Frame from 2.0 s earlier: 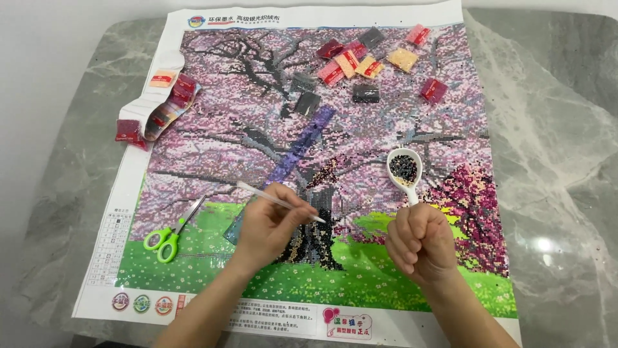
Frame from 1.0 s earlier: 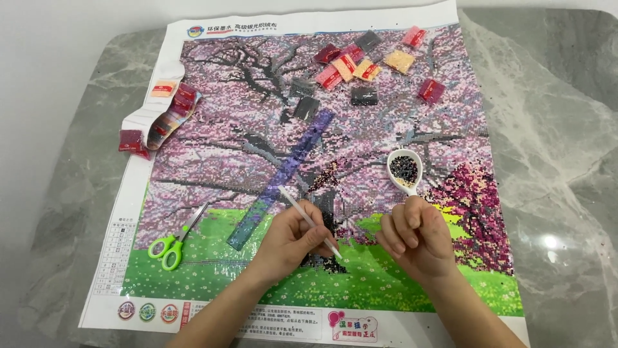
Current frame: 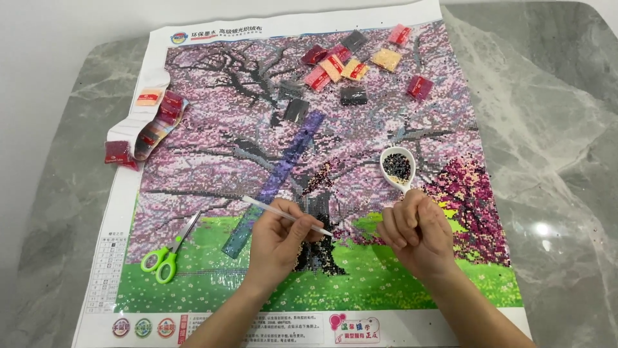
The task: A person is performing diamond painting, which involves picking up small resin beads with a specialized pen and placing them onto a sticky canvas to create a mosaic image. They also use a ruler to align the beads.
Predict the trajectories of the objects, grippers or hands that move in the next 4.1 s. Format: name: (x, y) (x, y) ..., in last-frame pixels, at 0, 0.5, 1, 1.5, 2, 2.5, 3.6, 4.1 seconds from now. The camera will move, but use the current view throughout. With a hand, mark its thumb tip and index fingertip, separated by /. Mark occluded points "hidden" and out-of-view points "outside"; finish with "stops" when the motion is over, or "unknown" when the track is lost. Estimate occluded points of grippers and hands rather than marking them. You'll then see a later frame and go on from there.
white diamond painting pen: (287, 217) (274, 209) (280, 210) (236, 193) (280, 210) (288, 219) (307, 221) (332, 217)
left hand: (310, 217)/(307, 220) (295, 211)/(289, 212) (304, 221)/(295, 217) (265, 197)/(253, 196) (298, 222)/(291, 218) (307, 231)/(300, 227) (338, 228)/(332, 225) (356, 226)/(351, 220)
right hand: (420, 201)/(411, 227) (427, 195)/(408, 208) (407, 198)/(391, 212) (389, 200)/(376, 213) (378, 205)/(372, 216) (358, 220)/(366, 218) (408, 183)/(400, 177) (419, 179)/(411, 170)

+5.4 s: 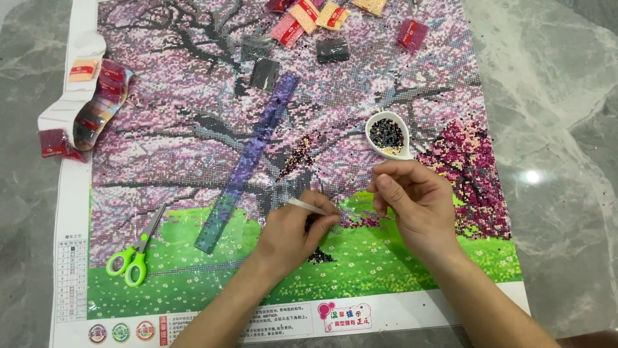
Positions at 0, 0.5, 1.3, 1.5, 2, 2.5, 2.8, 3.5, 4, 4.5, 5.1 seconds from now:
white diamond painting pen: (314, 210) (321, 216) (314, 201) (316, 201) (309, 198) (315, 202) (307, 198) (271, 204) (280, 219) (303, 232) (325, 246)
left hand: (340, 219)/(331, 213) (343, 220)/(340, 217) (339, 217)/(333, 211) (337, 217)/(332, 212) (336, 212)/(329, 208) (339, 216)/(332, 212) (334, 213)/(326, 209) (306, 208)/(295, 204) (319, 220)/(307, 217) (338, 249)/(329, 246) (344, 269)/(328, 263)
right hand: (381, 178)/(376, 169) (379, 177)/(376, 168) (369, 179)/(365, 170) (370, 179)/(365, 171) (373, 177)/(367, 169) (371, 179)/(365, 170) (374, 177)/(367, 169) (355, 204)/(347, 173) (345, 225)/(335, 185) (362, 200)/(357, 168) (360, 199)/(362, 169)

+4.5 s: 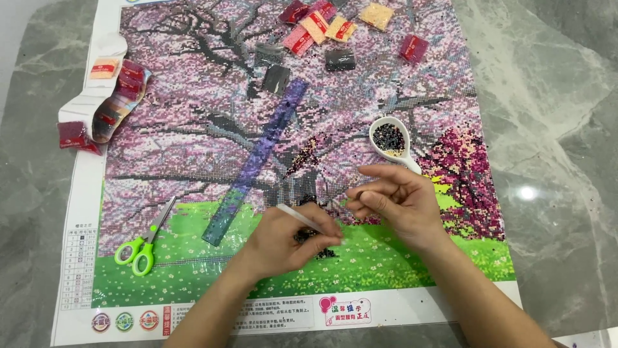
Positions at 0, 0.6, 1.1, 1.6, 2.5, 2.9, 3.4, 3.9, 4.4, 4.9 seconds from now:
white diamond painting pen: (309, 222) (328, 238) (328, 238) (326, 235) (295, 244) (291, 239) (288, 238) (293, 236) (294, 247) (339, 267)
left hand: (341, 240)/(333, 236) (345, 260)/(330, 255) (344, 263)/(330, 256) (344, 258)/(335, 250) (316, 289)/(312, 266) (309, 269)/(304, 251) (304, 257)/(301, 240) (323, 253)/(309, 237) (333, 260)/(320, 249) (356, 285)/(354, 273)
right hand: (364, 197)/(359, 167) (362, 196)/(365, 169) (361, 194)/(365, 169) (363, 189)/(366, 168) (358, 192)/(358, 174) (350, 234)/(349, 226) (355, 272)/(366, 250) (360, 284)/(350, 240) (354, 279)/(341, 229) (350, 212)/(345, 197)

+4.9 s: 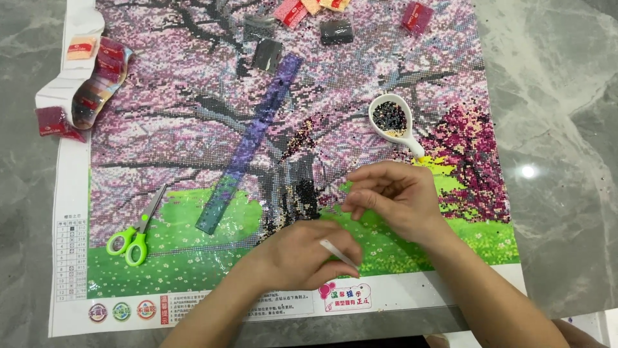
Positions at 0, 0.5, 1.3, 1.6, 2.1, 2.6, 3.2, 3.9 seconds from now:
white diamond painting pen: (341, 255) (353, 265) (352, 263) (354, 266) (361, 276) (357, 270) (273, 205) (280, 182)
left hand: (359, 274)/(356, 261) (362, 276)/(362, 266) (360, 274)/(358, 268) (363, 287)/(363, 274) (366, 292)/(367, 279) (365, 290)/(366, 282) (300, 226)/(288, 211) (307, 193)/(297, 187)
right hand: (351, 198)/(346, 181) (355, 194)/(352, 177) (355, 191)/(353, 176) (354, 191)/(352, 176) (352, 190)/(352, 176) (354, 189)/(353, 176) (344, 208)/(345, 188) (340, 218)/(338, 198)

